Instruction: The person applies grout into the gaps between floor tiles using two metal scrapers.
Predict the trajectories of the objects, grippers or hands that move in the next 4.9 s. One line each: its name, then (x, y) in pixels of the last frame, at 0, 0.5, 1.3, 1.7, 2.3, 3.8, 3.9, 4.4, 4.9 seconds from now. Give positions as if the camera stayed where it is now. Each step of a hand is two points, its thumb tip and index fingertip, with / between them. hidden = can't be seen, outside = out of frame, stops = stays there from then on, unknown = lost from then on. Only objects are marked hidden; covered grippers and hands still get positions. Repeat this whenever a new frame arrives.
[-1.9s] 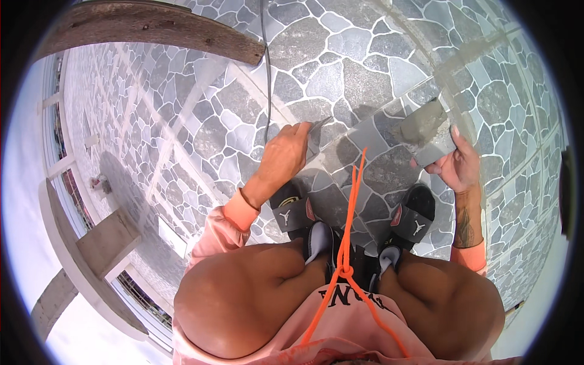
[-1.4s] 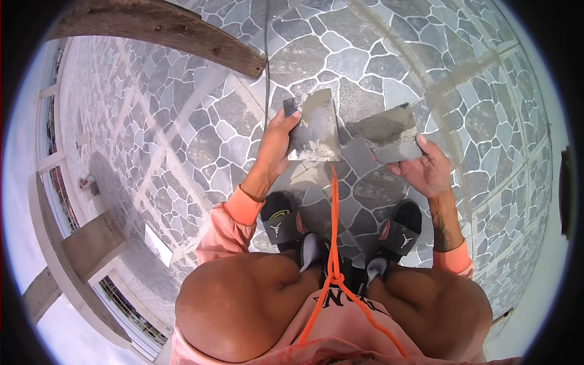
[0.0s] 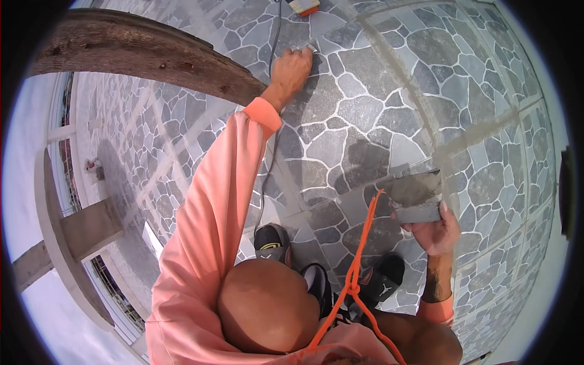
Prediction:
wide metal scraper with black grip: (306, 48) (304, 48) (305, 47) (323, 57) (298, 51) (282, 35) (259, 41) (319, 67) (350, 139)
small pink and gray scraper: (416, 196) (414, 197) (416, 201) (420, 199) (430, 200) (432, 206) (428, 205) (439, 189) (425, 184)
left hand: (303, 64)/(303, 58) (303, 61)/(301, 57) (314, 57)/(323, 41) (329, 64)/(342, 50) (307, 63)/(311, 46) (295, 31)/(299, 25) (260, 46)/(264, 39) (318, 56)/(310, 39) (336, 128)/(337, 113)
right hand: (449, 202)/(416, 187) (446, 203)/(411, 188) (444, 202)/(412, 187) (453, 201)/(420, 183) (460, 205)/(433, 184) (463, 213)/(437, 196) (459, 213)/(432, 194) (467, 198)/(442, 175) (452, 220)/(423, 166)

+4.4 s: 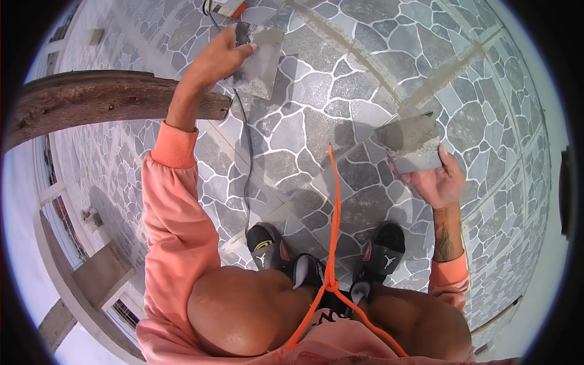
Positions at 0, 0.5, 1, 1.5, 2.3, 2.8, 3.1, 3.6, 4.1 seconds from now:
wide metal scraper with black grip: (257, 60) (301, 119) (313, 147) (309, 140) (309, 147) (284, 148) (278, 149) (290, 142) (302, 150)
small pink and gray scraper: (411, 143) (382, 139) (352, 156) (382, 144) (381, 162) (399, 125) (396, 130) (385, 145) (337, 164)
left hand: (250, 50)/(242, 37) (281, 112)/(283, 98) (290, 137)/(301, 113) (282, 129)/(295, 103) (290, 139)/(300, 117) (262, 138)/(272, 119) (255, 140)/(265, 121) (270, 131)/(278, 115) (288, 136)/(293, 116)
right hand: (444, 143)/(411, 127) (421, 170)/(378, 122) (361, 203)/(351, 156) (385, 181)/(384, 141) (392, 191)/(381, 160) (398, 139)/(404, 119) (402, 153)/(400, 134) (382, 160)/(385, 143) (358, 189)/(335, 163)

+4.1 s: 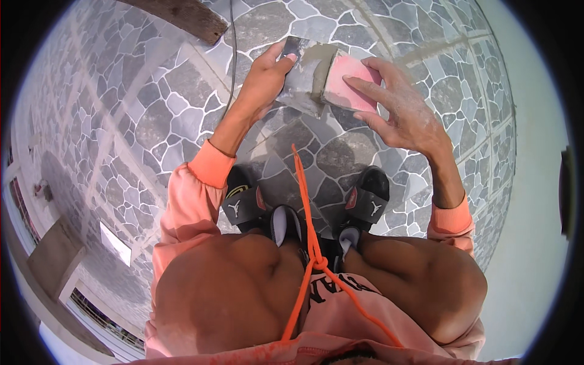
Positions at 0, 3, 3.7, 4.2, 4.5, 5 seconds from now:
wide metal scraper with black grip: (305, 76) hidden (235, 75) (249, 75) (244, 74) (240, 76)
small pink and gray scraper: (351, 83) (324, 104) (286, 120) (288, 140) (285, 140) (411, 70)
right hand: (368, 112)/(352, 80) (347, 120)/(332, 108) (310, 129)/(294, 116) (301, 155)/(293, 144) (298, 154)/(290, 146) (412, 71)/(416, 70)

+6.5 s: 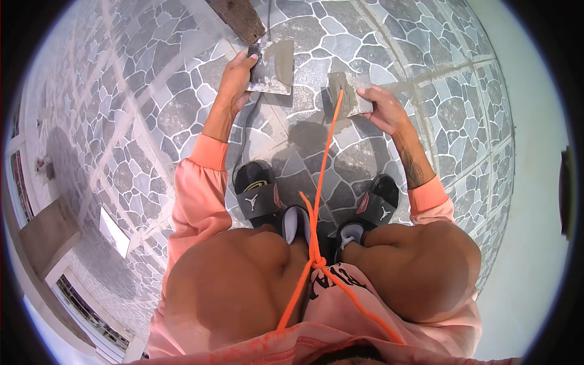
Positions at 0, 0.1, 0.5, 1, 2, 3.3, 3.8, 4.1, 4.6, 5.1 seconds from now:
wide metal scraper with black grip: (271, 67) (275, 64) (286, 64) (308, 63) (289, 55) hidden (285, 55) (295, 54) (297, 55) (311, 70)
small pink and gray scraper: (349, 94) (359, 79) (374, 62) (338, 63) (337, 113) (381, 106) (382, 105) (381, 117) (386, 103) (399, 96)
left hand: (256, 57)/(264, 51) (259, 53)/(267, 47) (272, 53)/(280, 47) (302, 52)/(313, 45) (275, 36)/(284, 27) unknown
right hand: (360, 90)/(353, 90) (368, 76)/(362, 76) (385, 61)/(380, 59) (359, 85)/(338, 58) (343, 127)/(346, 117) (395, 116)/(383, 102) (400, 116)/(384, 103) (400, 123)/(382, 108) (405, 116)/(390, 99) (410, 97)/(401, 87)

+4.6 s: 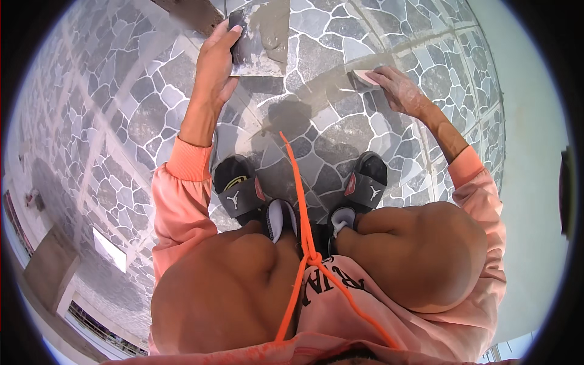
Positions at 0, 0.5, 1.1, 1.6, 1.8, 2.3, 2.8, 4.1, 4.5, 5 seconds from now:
wide metal scraper with black grip: (260, 39) (278, 53) (281, 50) (280, 52) (286, 52) (304, 48) (310, 52) (299, 55) (285, 57) (282, 58)
small pink and gray scraper: (366, 78) (379, 70) (359, 35) (379, 65) (379, 63) (362, 60) (360, 60) (358, 36) (371, 54) (365, 84)
left hand: (239, 30)/(247, 19) (260, 41)/(266, 34) (263, 39)/(269, 32) (258, 44)/(261, 39) (268, 40)/(272, 36) (282, 40)/(303, 37) (290, 41)/(309, 41) (284, 36)/(287, 33) (273, 42)/(277, 38) (268, 40)/(274, 37)
right hand: (387, 90)/(370, 73) (391, 70)/(381, 60) (368, 52)/(362, 35) (389, 72)/(383, 65) (394, 66)/(383, 58) (376, 61)/(367, 59) (366, 63)/(365, 65) (396, 55)/(370, 32) (401, 64)/(381, 50) (381, 100)/(368, 84)

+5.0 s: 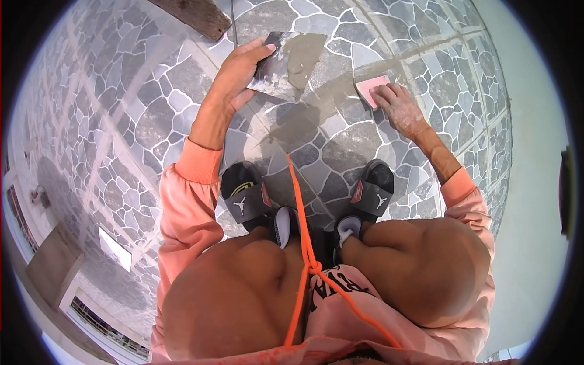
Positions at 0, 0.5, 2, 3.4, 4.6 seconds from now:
small pink and gray scraper: (372, 90) (356, 94) (503, 195) hidden hidden
right hand: (388, 107)/(376, 91) (376, 107)/(366, 92) (511, 206)/(504, 190) unknown

